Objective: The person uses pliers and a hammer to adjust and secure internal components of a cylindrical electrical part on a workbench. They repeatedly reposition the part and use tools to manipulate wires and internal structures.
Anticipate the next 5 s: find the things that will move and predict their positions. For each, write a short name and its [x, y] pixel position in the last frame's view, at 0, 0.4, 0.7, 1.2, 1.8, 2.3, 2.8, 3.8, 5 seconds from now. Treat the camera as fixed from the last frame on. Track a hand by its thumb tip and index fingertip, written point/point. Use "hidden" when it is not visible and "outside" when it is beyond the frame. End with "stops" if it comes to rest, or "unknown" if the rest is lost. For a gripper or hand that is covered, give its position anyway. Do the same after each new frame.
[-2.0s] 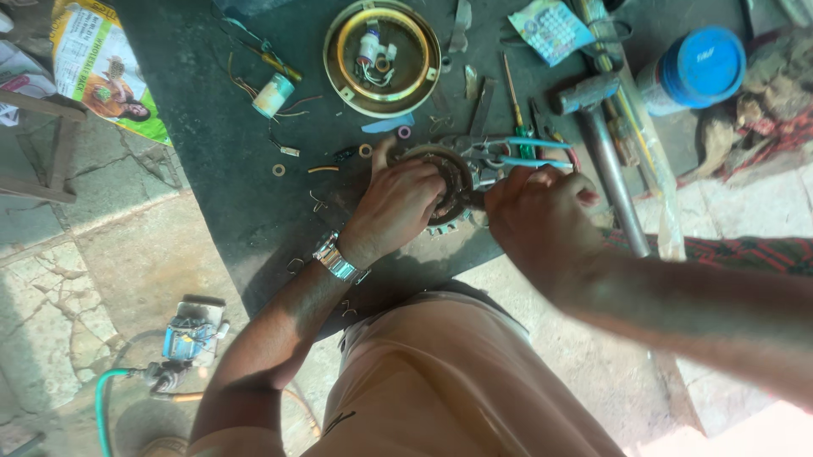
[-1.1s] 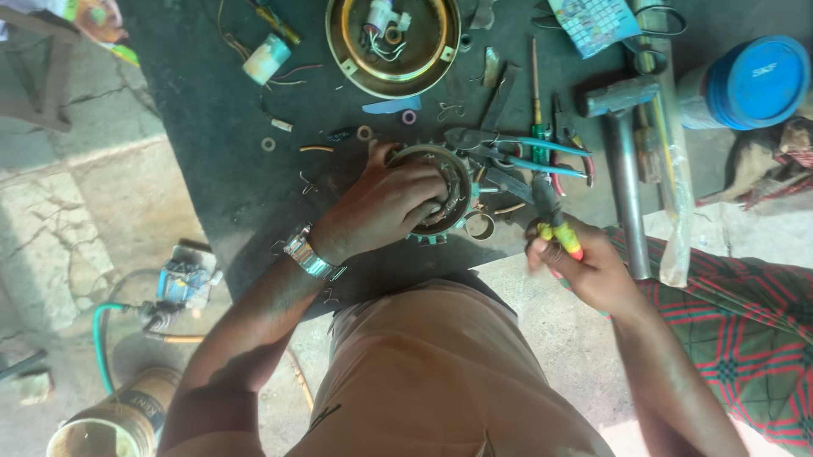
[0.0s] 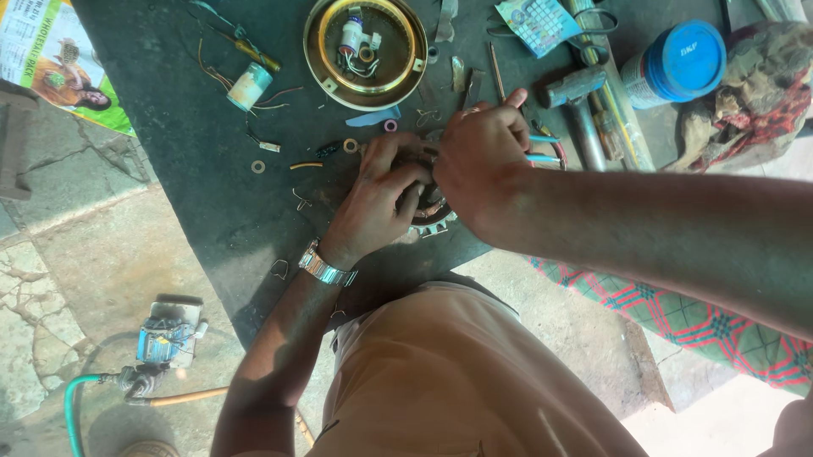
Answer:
red and yellow handled pliers: [460, 150] [485, 137] [462, 173] [490, 194] [589, 196] [523, 221] [508, 217] [498, 215] [480, 139]
finned cylindrical motor stator housing: [417, 188] [423, 183] [423, 180] [427, 185] [424, 185] [423, 186] [409, 189] [400, 191] [418, 187]
left hand: [418, 190]/[423, 181] [425, 134]/[429, 110] [432, 136]/[429, 133] [433, 145]/[434, 138] [423, 147]/[420, 136] [418, 201]/[421, 201] [403, 193]/[415, 178] [398, 200]/[401, 182] [419, 188]/[420, 171]
right hand: [499, 179]/[492, 151] [493, 186]/[481, 159] [515, 164]/[511, 165] [506, 214]/[494, 200] [580, 213]/[559, 202] [516, 228]/[503, 208] [501, 228]/[489, 222] [492, 227]/[490, 210] [493, 182]/[494, 165]

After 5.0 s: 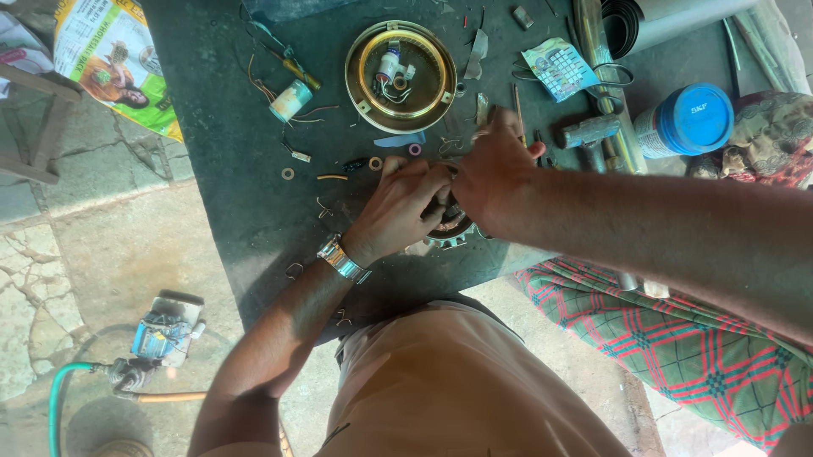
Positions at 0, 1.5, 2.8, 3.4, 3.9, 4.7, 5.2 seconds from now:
red and yellow handled pliers: [502, 165] [533, 227] [522, 244] [525, 236] [515, 240] [513, 241] [523, 225]
finned cylindrical motor stator housing: [440, 206] [448, 196] [440, 194] [437, 191] [436, 192] [438, 188] [440, 187]
left hand: [440, 207]/[444, 191] [450, 212]/[456, 209] [439, 202]/[443, 197] [440, 207]/[443, 193] [438, 199]/[446, 186] [432, 223]/[443, 220] [445, 219]/[449, 212]
right hand: [512, 205]/[513, 190] [527, 236]/[510, 235] [516, 254]/[501, 252] [518, 247]/[516, 255] [510, 252]/[511, 261] [509, 254]/[509, 234] [525, 242]/[533, 201]

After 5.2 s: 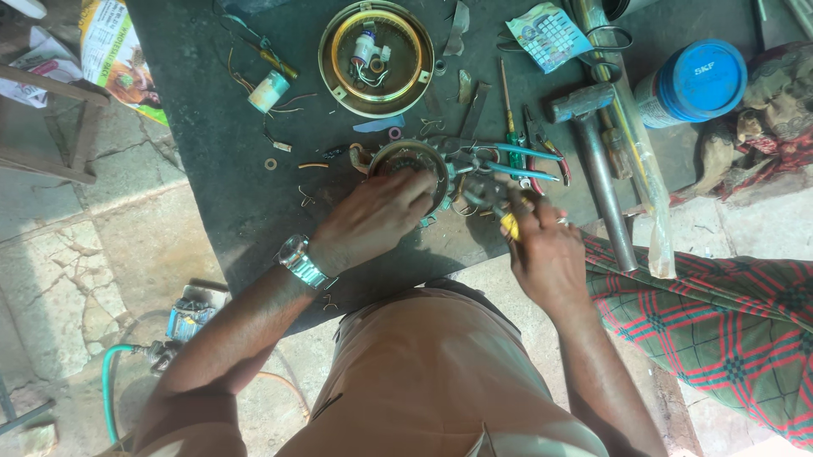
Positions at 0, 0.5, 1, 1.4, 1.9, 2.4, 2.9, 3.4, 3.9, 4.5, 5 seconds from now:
red and yellow handled pliers: [507, 217] [518, 206] [491, 210] [481, 270] [467, 255] [465, 247] [462, 253] [479, 251] [724, 259] [532, 252] [544, 257]
left hand: [414, 212]/[419, 205] [399, 210]/[403, 197] [396, 255]/[406, 147] [390, 252]/[392, 143] [395, 255]/[378, 146] [396, 254]/[373, 149] [413, 250]/[377, 147] [412, 253]/[377, 149] [420, 255]/[380, 149] [528, 215]/[553, 181] [538, 203]/[557, 177]
right hand: [509, 236]/[518, 192] [517, 219]/[523, 170] [524, 217]/[490, 190] [492, 284]/[477, 278] [480, 262]/[471, 273] [473, 245]/[461, 262] [452, 287]/[460, 283] [468, 272]/[475, 265] [660, 236]/[677, 240] [522, 251]/[534, 235] [538, 264]/[544, 235]

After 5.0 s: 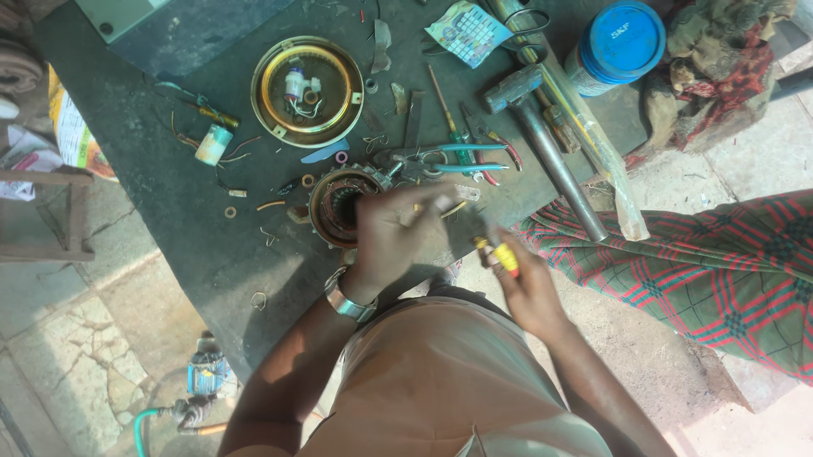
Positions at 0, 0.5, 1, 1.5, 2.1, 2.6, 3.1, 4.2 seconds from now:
red and yellow handled pliers: [497, 250] [489, 235] [459, 226] [456, 223] [461, 215] [457, 212] [439, 196] [349, 155]
finned cylindrical motor stator housing: [349, 207] [348, 218] [348, 220] [344, 216] [346, 220] [357, 224] stops
left hand: [459, 208]/[471, 179] [334, 222]/[327, 204] [366, 214]/[356, 209] [364, 202]/[355, 195] [343, 217]/[341, 198] [343, 220]/[338, 216] [350, 226]/[348, 217] [344, 224]/[338, 225]
right hand: [491, 258]/[492, 229] [484, 239]/[471, 229] [450, 238]/[440, 231] [451, 236]/[442, 229] [454, 228]/[448, 220] [452, 225]/[442, 219] [438, 209]/[428, 192] [377, 190]/[348, 152]

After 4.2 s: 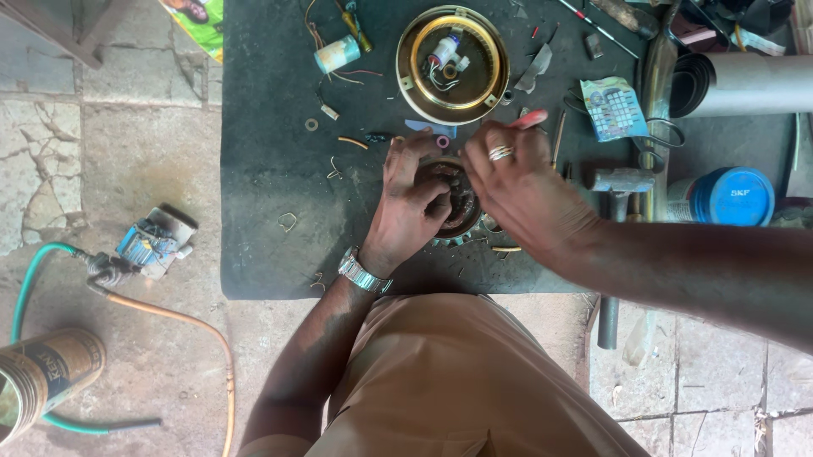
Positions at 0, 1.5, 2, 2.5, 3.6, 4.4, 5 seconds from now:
red and yellow handled pliers: [506, 142] [489, 255] [471, 242] [480, 231] [538, 218] [540, 230] [558, 218]
finned cylindrical motor stator housing: [446, 203] [456, 202] [458, 201] [455, 199] [466, 202] [460, 187] [463, 188]
left hand: [443, 196]/[441, 194] [459, 199]/[452, 192] [453, 192]/[455, 188] [455, 188]/[460, 180] [463, 186]/[470, 172] [469, 170]/[471, 154] [459, 146]/[464, 137]
right hand: [507, 188]/[507, 139] [498, 279]/[483, 274] [477, 256]/[463, 266] [475, 256]/[469, 267] [539, 241]/[532, 228] [543, 249]/[520, 237] [560, 236]/[530, 232]

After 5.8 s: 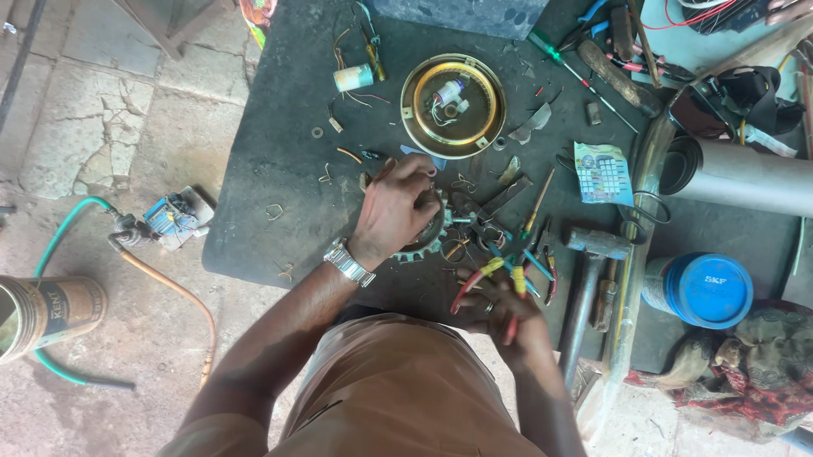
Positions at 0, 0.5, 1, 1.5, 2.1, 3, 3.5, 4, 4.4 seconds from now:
red and yellow handled pliers: [507, 264] [502, 256] [495, 264] [526, 267] [540, 236] [518, 243] [503, 247] stops
left hand: [429, 197]/[424, 191] [413, 195]/[418, 185] [411, 204]/[415, 201] [418, 206]/[412, 200] [419, 206]/[407, 195] [390, 182]/[401, 177] [394, 190]/[401, 180] stops
right hand: [505, 282]/[480, 267] [498, 274]/[504, 246] [486, 279]/[482, 272] [521, 285]/[525, 261] [510, 274]/[516, 264] [437, 204]/[434, 191] [422, 196]/[413, 189] [421, 200]/[414, 193] [424, 202]/[414, 197]

